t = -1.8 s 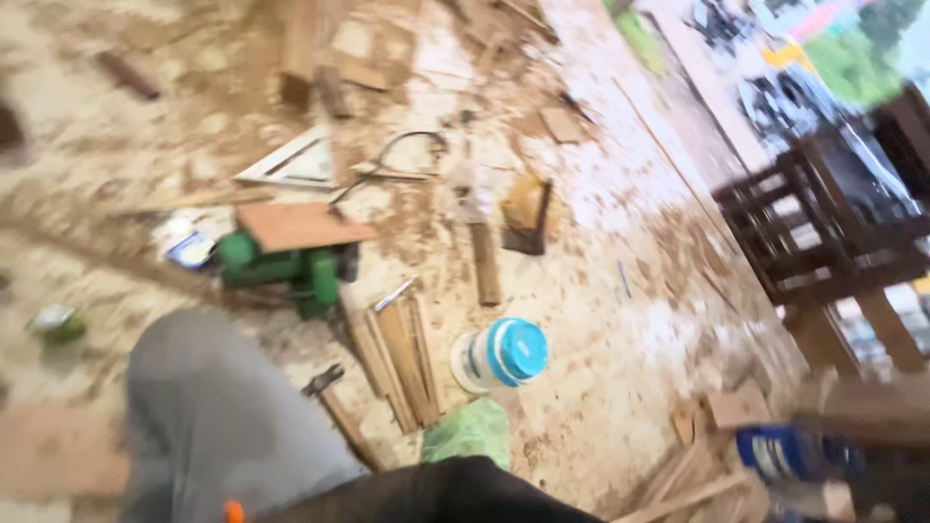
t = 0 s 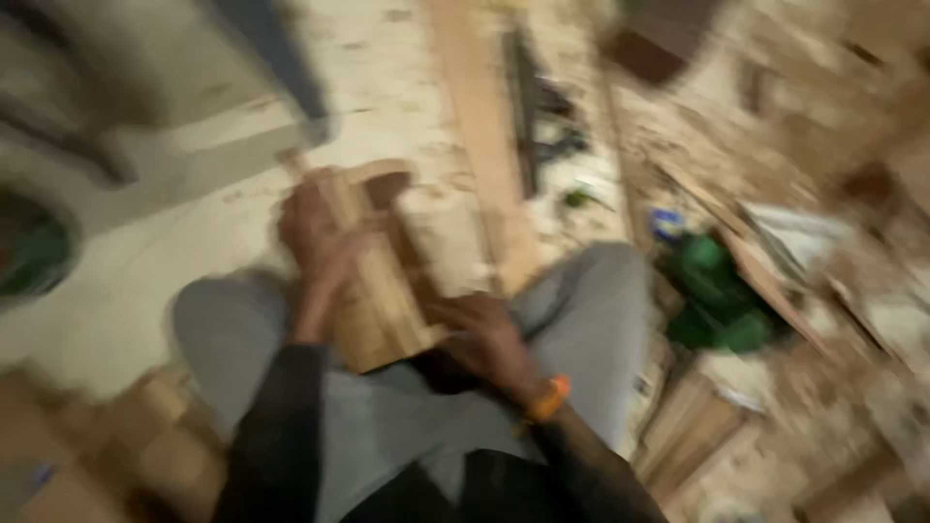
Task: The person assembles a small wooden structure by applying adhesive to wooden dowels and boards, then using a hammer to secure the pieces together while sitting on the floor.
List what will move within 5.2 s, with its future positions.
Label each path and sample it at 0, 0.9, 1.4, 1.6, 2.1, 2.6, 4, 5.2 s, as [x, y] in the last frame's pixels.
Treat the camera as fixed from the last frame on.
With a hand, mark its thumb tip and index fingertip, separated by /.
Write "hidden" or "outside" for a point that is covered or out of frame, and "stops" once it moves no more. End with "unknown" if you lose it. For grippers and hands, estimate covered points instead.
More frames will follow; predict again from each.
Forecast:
wooden board structure with rounded ends: [375, 276] [133, 378] [87, 352] stops
thin wooden strip: [392, 261] [113, 360] [102, 337] [97, 327] [85, 302] [85, 302] [85, 302] [140, 321]
hammer with wooden handle: [489, 345] [489, 345] [489, 345] [489, 345] [489, 345] hidden [479, 341] [156, 268]
left hand: [381, 215]/[324, 168] [167, 281]/[49, 257] unknown
right hand: [445, 343]/[435, 308] [283, 366]/[262, 347] [520, 425]/[516, 412] [574, 483]/[571, 469] [549, 451]/[557, 442] [536, 449]/[556, 445] [472, 366]/[476, 353] [204, 332]/[189, 275]

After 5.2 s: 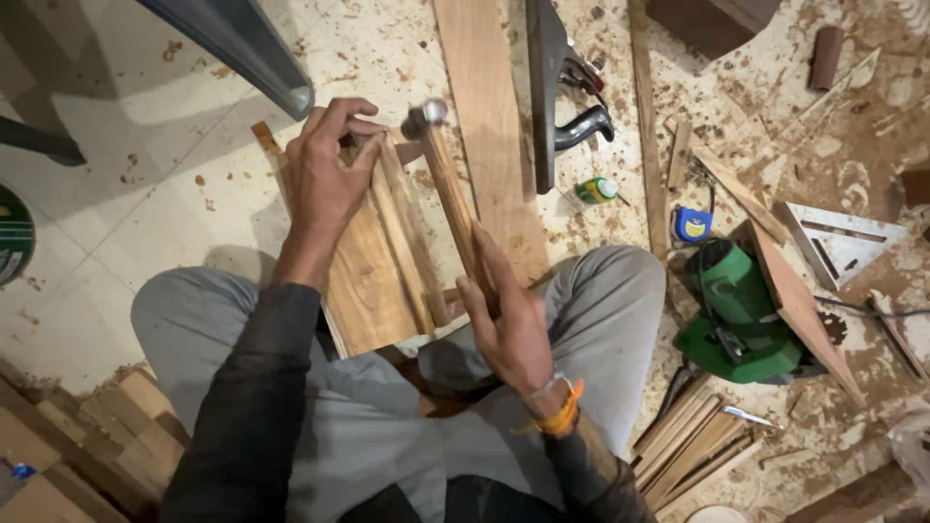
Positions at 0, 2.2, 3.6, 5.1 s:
thin wooden strip: [414, 232] [389, 209] [427, 206] [426, 194]
hammer with wooden handle: [455, 200] [644, 418] stops
right hand: [465, 283]/[485, 229] outside outside outside

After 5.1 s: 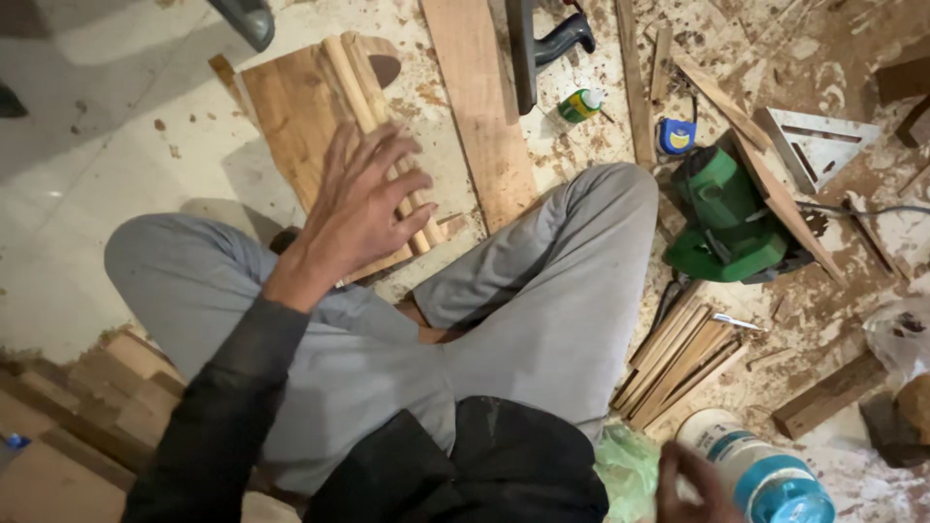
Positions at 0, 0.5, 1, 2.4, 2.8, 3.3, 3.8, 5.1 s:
thin wooden strip: [392, 138] [379, 139] [384, 139] [349, 131] [347, 124] [349, 125] [356, 127] [379, 132]
hammer with wooden handle: [627, 340] [627, 340] [627, 340] [627, 340] [627, 340] [627, 340] [627, 340] [494, 303]
left hand: [430, 210]/[420, 188] [415, 203]/[420, 186] [415, 221]/[414, 211] [430, 240]/[438, 228] [430, 239]/[438, 227] [426, 238]/[440, 224] [431, 237]/[437, 216] [423, 239]/[415, 223]
right hand: [657, 446]/[670, 440] [443, 220]/[446, 212] [441, 216]/[438, 202] [421, 214]/[416, 193] [422, 214]/[417, 192] [525, 241]/[530, 209] [598, 398]/[601, 386] [499, 373]/[516, 325]

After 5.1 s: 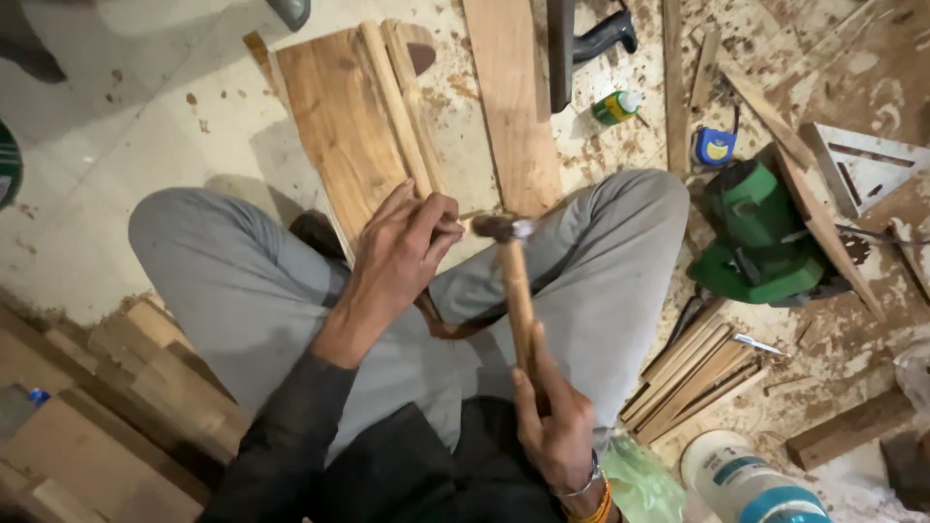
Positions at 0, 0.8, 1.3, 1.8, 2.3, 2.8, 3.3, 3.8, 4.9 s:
thin wooden strip: [416, 116] [414, 124] [418, 139] [420, 129] [420, 132] [423, 130] [370, 138] [327, 171] [342, 165]
hammer with wooden handle: [519, 302] [648, 378] hidden hidden hidden hidden hidden hidden hidden
small green and yellow glue bottle: [616, 106] [616, 106] [616, 106] [616, 106] [616, 106] [616, 106] [616, 106] [630, 112] [447, 30]
left hand: [457, 230]/[451, 213] [451, 247]/[449, 207] [454, 256]/[451, 213] [455, 253]/[456, 216] [462, 256]/[458, 207] [459, 239]/[437, 193] [413, 209]/[397, 181] [352, 190]/[346, 171] [365, 188]/[348, 172]
right hand: [517, 373]/[540, 326] [628, 429]/[655, 399] [615, 310]/[623, 290] [444, 183]/[439, 155] [440, 182]/[437, 152] [443, 184]/[443, 146] [430, 245]/[436, 210] [625, 130]/[658, 107] [436, 33]/outside

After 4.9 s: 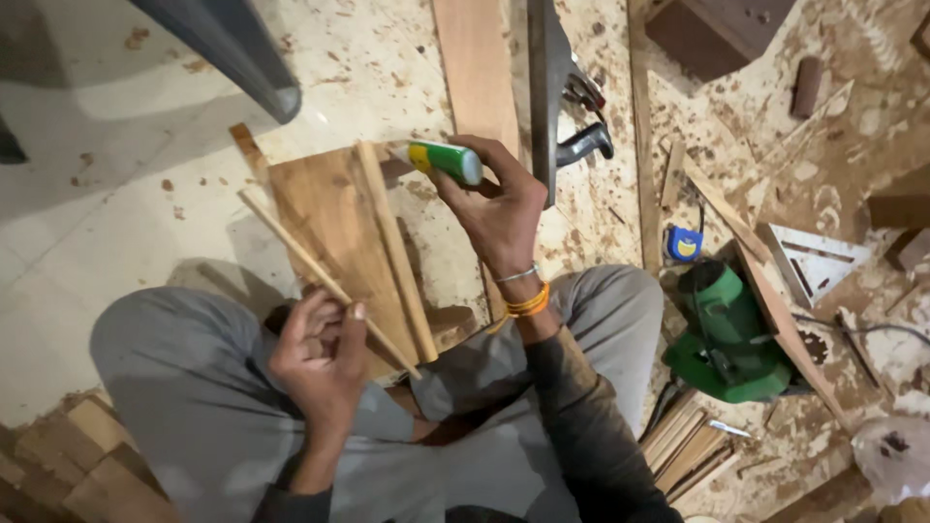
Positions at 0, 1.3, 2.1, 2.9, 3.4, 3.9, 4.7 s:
small green and yellow glue bottle: [440, 158] [433, 151] [430, 153] [432, 154] [527, 278] [480, 367] [487, 367]
right hand: [433, 170]/[451, 135] [428, 163]/[444, 129] [433, 165]/[443, 132] [430, 161]/[445, 133] [524, 289]/[524, 262] [474, 372]/[488, 352] [482, 377]/[490, 357]

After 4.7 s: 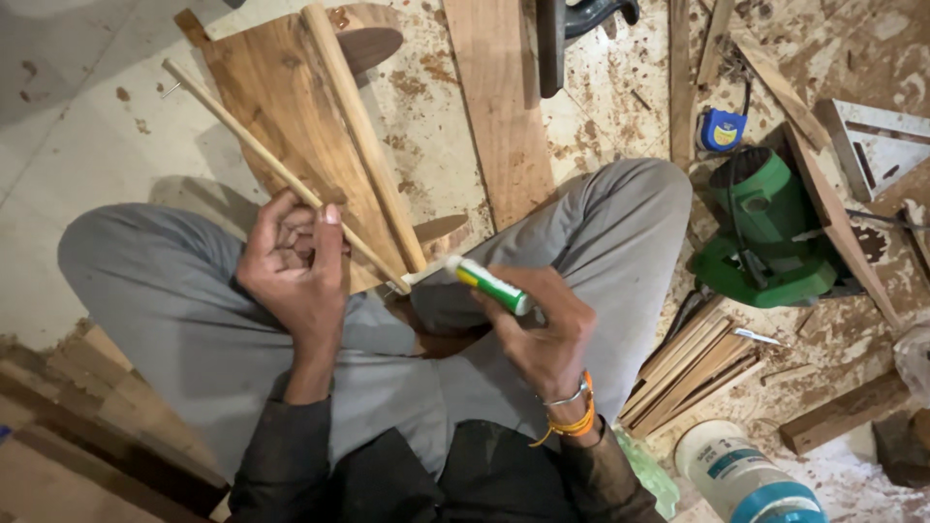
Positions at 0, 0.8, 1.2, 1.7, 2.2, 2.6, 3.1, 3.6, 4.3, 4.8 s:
thin wooden strip: [286, 176] [298, 169] [301, 160] [305, 155] [306, 153] [314, 157] [317, 154] [315, 156] [320, 163] [319, 171]
small green and yellow glue bottle: [487, 285] [493, 255] [492, 226] [487, 184] [484, 143] [471, 104] [460, 47] outside [488, 167] [678, 191]
left hand: [329, 207]/[309, 191] [337, 203]/[315, 184] [341, 193]/[317, 176] [343, 185]/[320, 168] [341, 182]/[316, 162] [345, 182]/[319, 165] [348, 182]/[320, 160] [346, 180]/[317, 163] [349, 188]/[326, 167] [349, 194]/[325, 176]
right hand: [482, 296]/[490, 273] [487, 262]/[503, 240] [483, 234]/[499, 208] [484, 196]/[497, 171] [473, 158]/[489, 128] [469, 116]/[486, 83] [451, 58]/[467, 22] outside [477, 175]/[490, 142] [667, 206]/[679, 175]

